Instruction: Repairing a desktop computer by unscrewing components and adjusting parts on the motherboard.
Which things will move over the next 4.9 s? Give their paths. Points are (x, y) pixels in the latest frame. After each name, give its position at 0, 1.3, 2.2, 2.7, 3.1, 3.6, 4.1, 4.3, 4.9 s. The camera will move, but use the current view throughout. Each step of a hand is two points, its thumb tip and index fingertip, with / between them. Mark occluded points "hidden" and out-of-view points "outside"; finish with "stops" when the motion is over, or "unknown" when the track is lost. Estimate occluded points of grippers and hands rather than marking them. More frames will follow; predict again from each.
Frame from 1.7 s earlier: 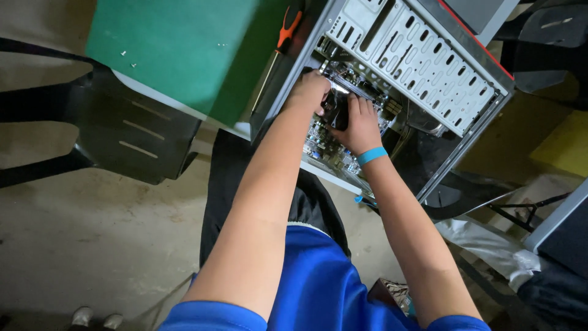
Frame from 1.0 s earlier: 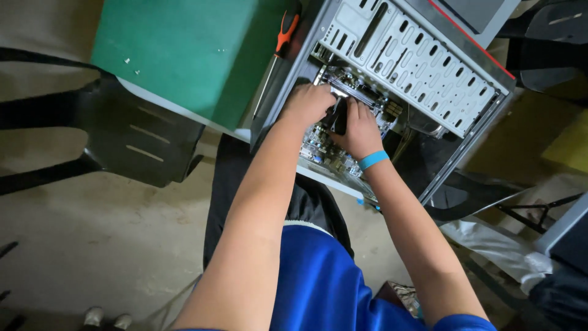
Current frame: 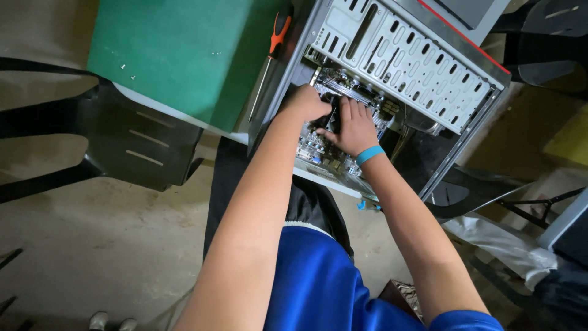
left hand: (328, 114)/(319, 111) (328, 112)/(309, 105) (325, 112)/(306, 103) (312, 106)/(309, 105) (327, 108)/(316, 109) (330, 113)/(315, 112) (328, 110)/(318, 112) (327, 110)/(317, 110) (335, 116)/(322, 112)
right hand: (318, 135)/(342, 97) (346, 121)/(345, 122) (348, 128)/(357, 107) (324, 136)/(336, 97) (320, 135)/(336, 97) (319, 130)/(334, 97) (320, 130)/(334, 98) (319, 129)/(334, 98) (323, 125)/(338, 94)

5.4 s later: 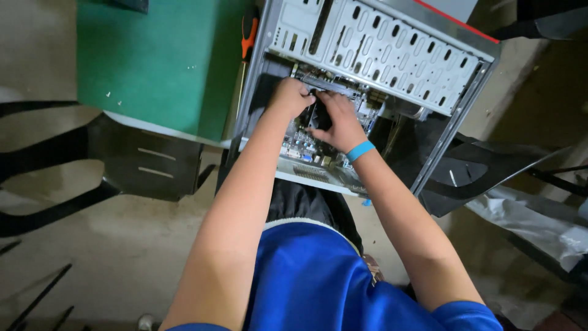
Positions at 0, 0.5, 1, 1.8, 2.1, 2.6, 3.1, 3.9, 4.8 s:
left hand: (313, 99)/(308, 96) (314, 90)/(305, 107) (313, 95)/(307, 112) (304, 114)/(302, 123) (305, 116)/(302, 126) (299, 117)/(296, 117) (294, 115)/(285, 114) (299, 80)/(297, 81) (325, 124)/(331, 93)
right hand: (307, 132)/(317, 91) (309, 131)/(317, 95) (310, 134)/(316, 97) (308, 133)/(313, 94) (308, 131)/(312, 93) (306, 131)/(314, 95) (305, 130)/(319, 91) (319, 79)/(321, 74) (376, 124)/(379, 120)

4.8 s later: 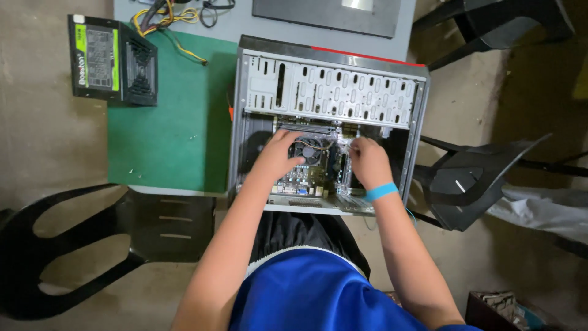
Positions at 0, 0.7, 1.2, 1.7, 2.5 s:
left hand: (303, 160)/(302, 134) (307, 136)/(306, 135) (312, 134)/(312, 132) (311, 136)/(315, 139) (311, 136)/(316, 131)
right hand: (351, 152)/(353, 148) (338, 155)/(336, 154) (346, 140)/(349, 142) (337, 154)/(344, 160) (314, 174)/(319, 175)

